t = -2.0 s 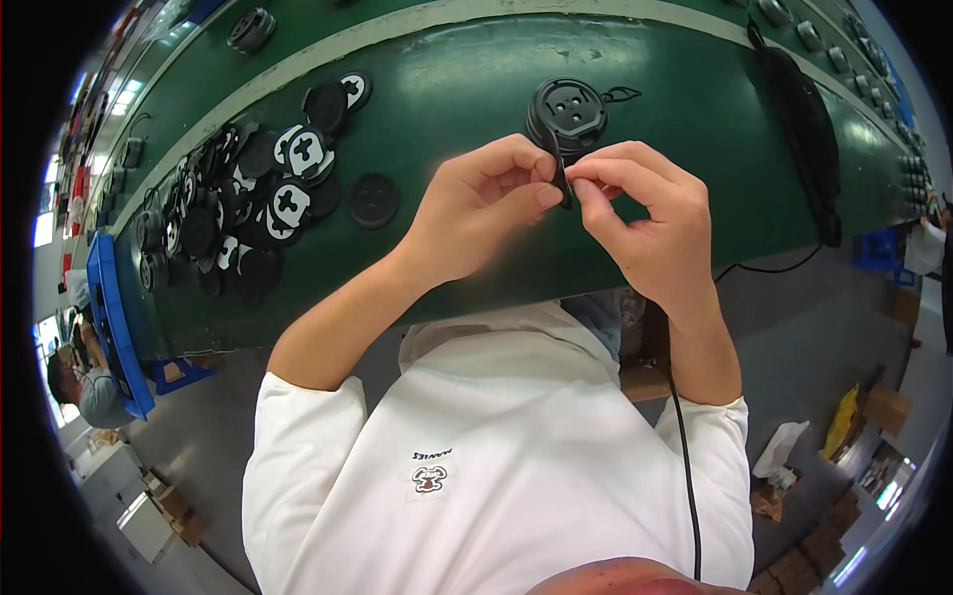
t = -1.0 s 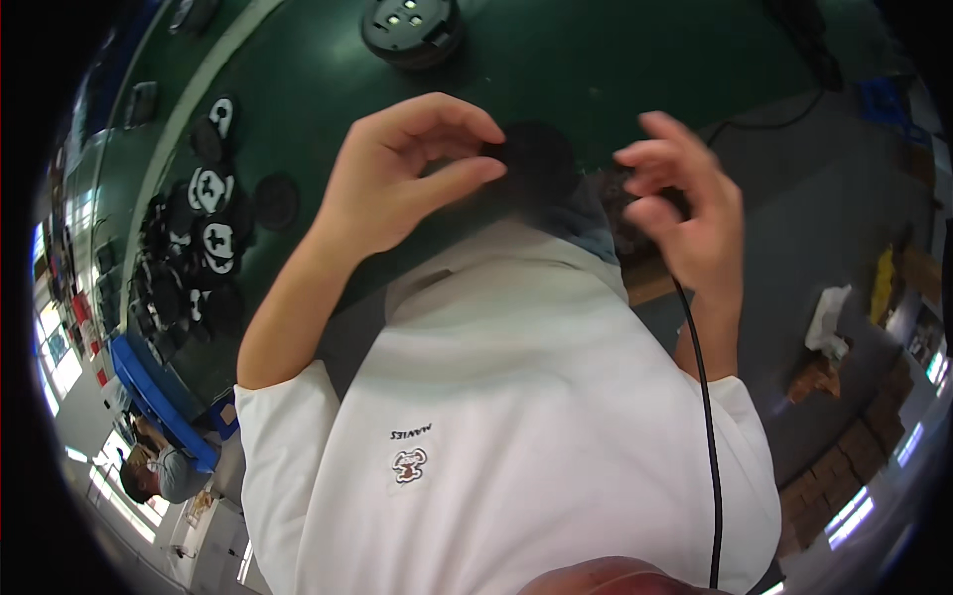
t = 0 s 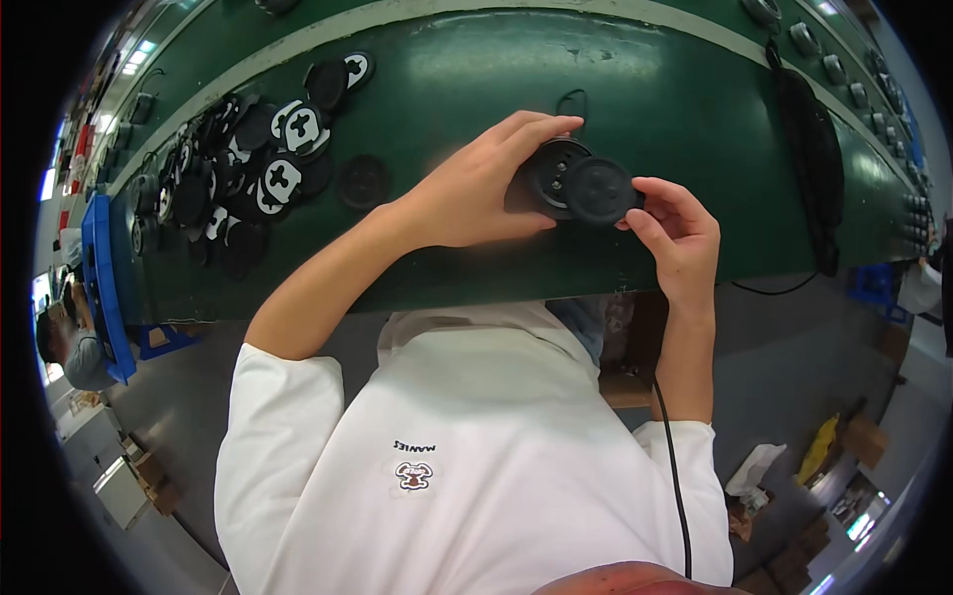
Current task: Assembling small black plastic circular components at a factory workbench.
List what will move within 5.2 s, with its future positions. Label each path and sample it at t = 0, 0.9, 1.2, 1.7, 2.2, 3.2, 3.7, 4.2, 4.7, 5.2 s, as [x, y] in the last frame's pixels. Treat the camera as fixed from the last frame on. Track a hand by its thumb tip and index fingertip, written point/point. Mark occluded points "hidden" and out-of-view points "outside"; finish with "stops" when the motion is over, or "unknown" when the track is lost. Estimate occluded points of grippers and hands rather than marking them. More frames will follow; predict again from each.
round speaker with wrist loop: [554, 176] [535, 174] [528, 171] [546, 160] [563, 156] [597, 29] outside stops
round speaker with wrist loop: [250, 1] [250, 1] [250, 1] [250, 1] [250, 1] [250, 1] [438, 37] [611, 133] [600, 142] [600, 142]
black round rubber pad: [599, 192] [577, 174] [575, 175] [579, 174] [574, 172] hidden hidden hidden hidden hidden
black round rubber pad: hidden hidden hidden hidden hidden hidden hidden [328, 78] [330, 77] [310, 63]
left hand: [539, 216]/[583, 123] [553, 218]/[567, 131] [553, 218]/[564, 139] [549, 213]/[570, 178] [548, 215]/[574, 192] [541, 50]/[587, 14] outside [576, 166]/[632, 129] [348, 100]/[333, 54] [314, 72]/[306, 64]
right hand: [627, 226]/[640, 186] [599, 206]/[600, 164] [598, 205]/[599, 165] [598, 204]/[598, 167] [594, 211]/[592, 179] [668, 168]/[660, 151] [664, 163]/[656, 148] [667, 162]/[657, 146] [666, 164]/[655, 149] [684, 163]/[671, 143]

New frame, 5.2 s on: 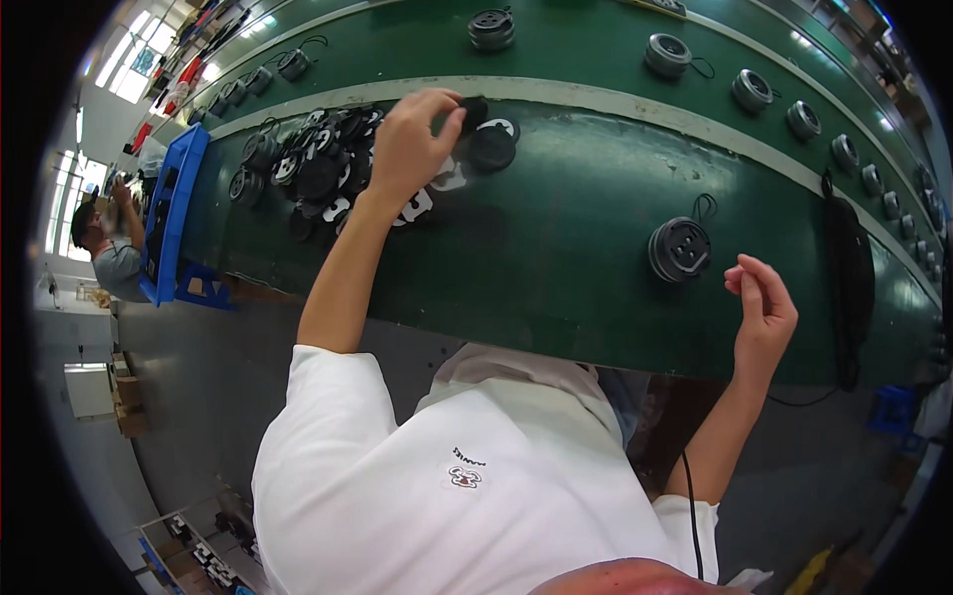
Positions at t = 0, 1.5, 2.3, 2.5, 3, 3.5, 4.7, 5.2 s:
round speaker with wrist loop: [679, 250] [679, 250] [679, 250] [679, 250] [679, 250] [679, 250] [654, 266] [650, 285]
black round rubber pad: [471, 113] [640, 236] [630, 223] [636, 235] [647, 274] [636, 274] [720, 308] [675, 293]
white adhesive backing paper: hidden [638, 242] hidden hidden hidden [826, 437] hidden hidden
left hand: [467, 122]/[461, 111] [612, 238]/[621, 216] [618, 262]/[617, 252] [618, 274]/[620, 265] [619, 303]/[626, 299] [595, 270]/[606, 262] [624, 295]/[682, 232] [615, 310]/[669, 253]
right hand: [738, 272]/[731, 254] [658, 239]/[663, 211] [642, 263]/[641, 245] [647, 276]/[647, 262] [651, 315]/[652, 301] [810, 448]/[810, 439] [714, 329]/[732, 303] [680, 323]/[698, 286]

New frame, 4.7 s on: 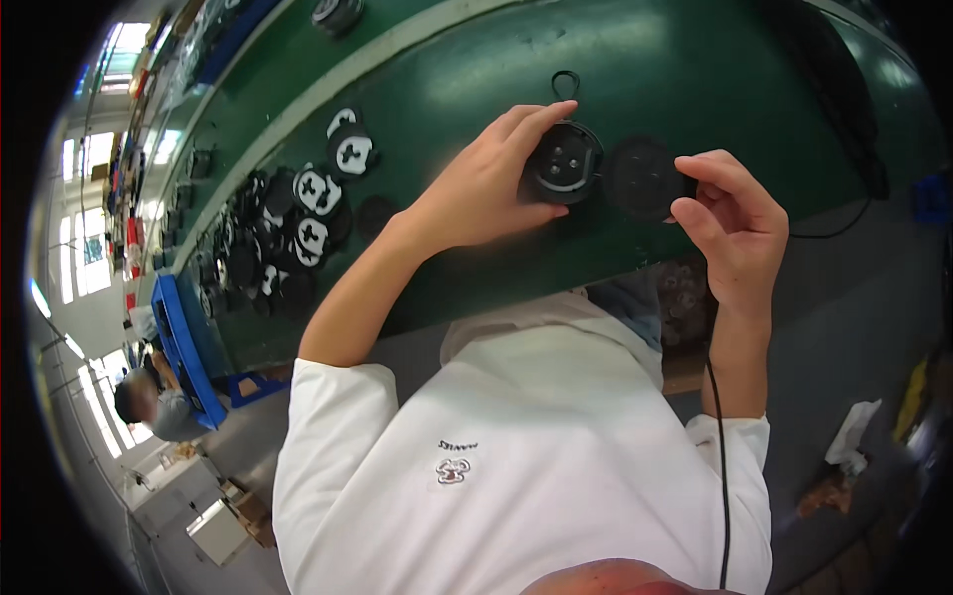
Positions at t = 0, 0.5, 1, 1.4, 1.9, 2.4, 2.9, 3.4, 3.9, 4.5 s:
round speaker with wrist loop: [563, 161] [542, 185] [510, 190] [506, 192] [516, 185] [554, 168] [546, 170] [272, 34] [242, 72] [242, 72]
round speaker with wrist loop: [338, 12] [338, 12] [338, 12] [338, 12] [338, 12] [338, 12] [338, 12] [338, 12] outside [558, 113]
black round rubber pad: [645, 178] [602, 183] [591, 172] [580, 177] [575, 177] [584, 173] hidden hidden hidden hidden
left hand: [549, 208]/[570, 107] [547, 230]/[562, 140] [563, 224]/[552, 127] [565, 219]/[555, 142] [566, 219]/[556, 146] [561, 225]/[578, 188] [556, 218]/[595, 199] [319, 50]/[293, 20] outside [358, 143]/[346, 119]
right hand: [661, 204]/[668, 162] [625, 210]/[625, 157] [610, 194]/[611, 142] [604, 201]/[606, 158] [602, 200]/[604, 159] [621, 193]/[608, 171] [722, 98]/[709, 86] [687, 108]/[673, 99] stops

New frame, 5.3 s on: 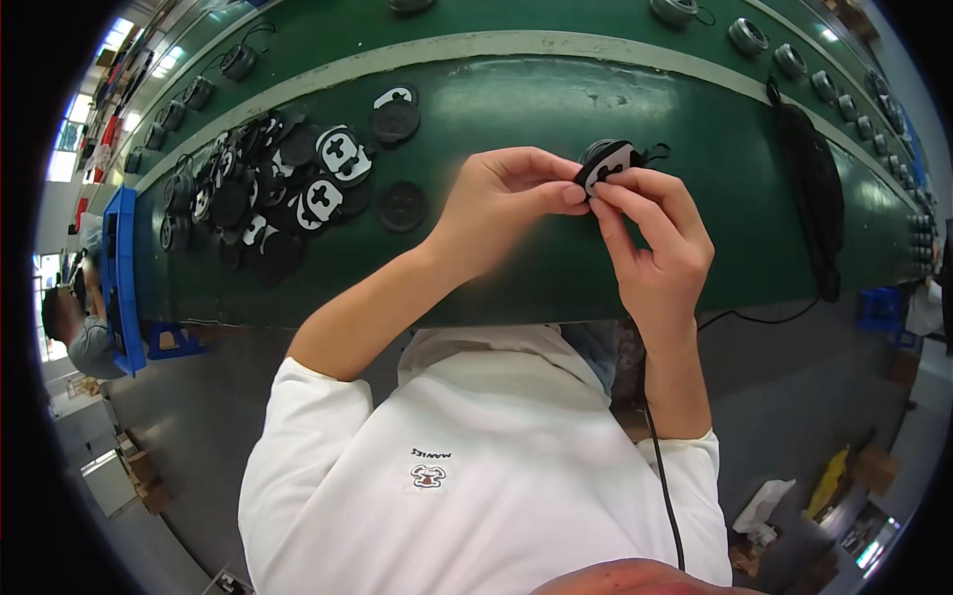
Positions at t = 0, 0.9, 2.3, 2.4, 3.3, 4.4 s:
round speaker with wrist loop: [608, 152] [608, 152] [608, 152] [608, 152] [592, 240] [581, 228]
black round rubber pad: [606, 170] [587, 192] [640, 257] [649, 251] [638, 224] [610, 232]
left hand: [572, 200]/[582, 181] [570, 234]/[575, 221] [594, 269]/[623, 233] [602, 263]/[638, 206] [569, 274]/[611, 195] [585, 267]/[604, 198]
right hand: [596, 204]/[601, 186] [600, 233]/[598, 217] [655, 293]/[666, 271] [667, 286]/[676, 267] [658, 249]/[665, 220] [620, 260]/[632, 222]

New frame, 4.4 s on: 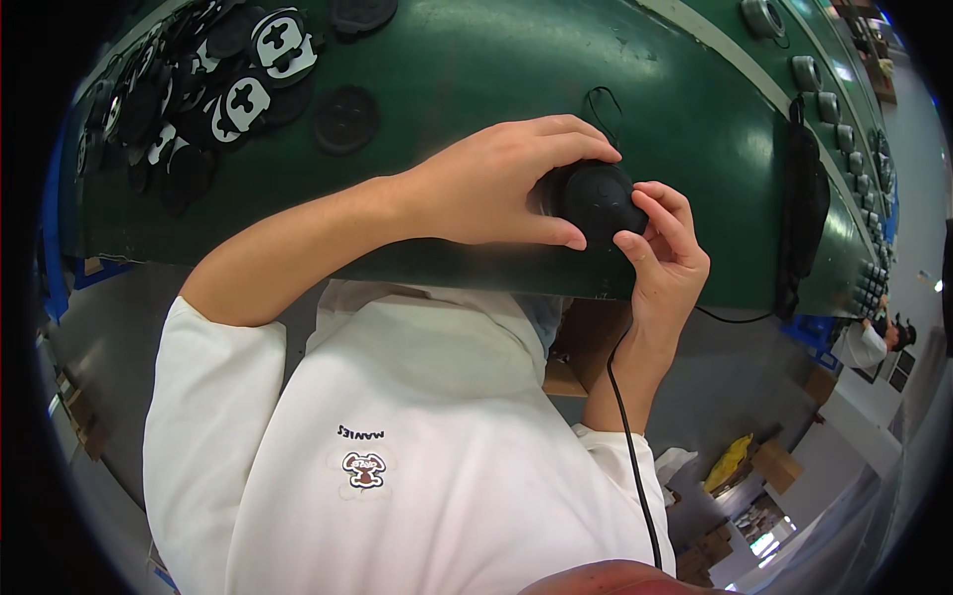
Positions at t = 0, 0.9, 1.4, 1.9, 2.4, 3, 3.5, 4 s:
round speaker with wrist loop: [578, 193] [633, 193] [678, 199] [717, 266] outside hidden hidden hidden
left hand: [565, 236]/[610, 163] [564, 238]/[593, 216] [568, 232]/[617, 216] [555, 201]/[607, 211] outside [422, 35]/outside [428, 26]/outside [431, 26]/outside
right hand: [605, 235]/[629, 197] [615, 235]/[624, 201] [618, 218]/[625, 198] [739, 70]/[722, 60] [724, 57]/[700, 51] [718, 47]/[699, 45] [723, 54]/[723, 32] [707, 58]/[703, 24]

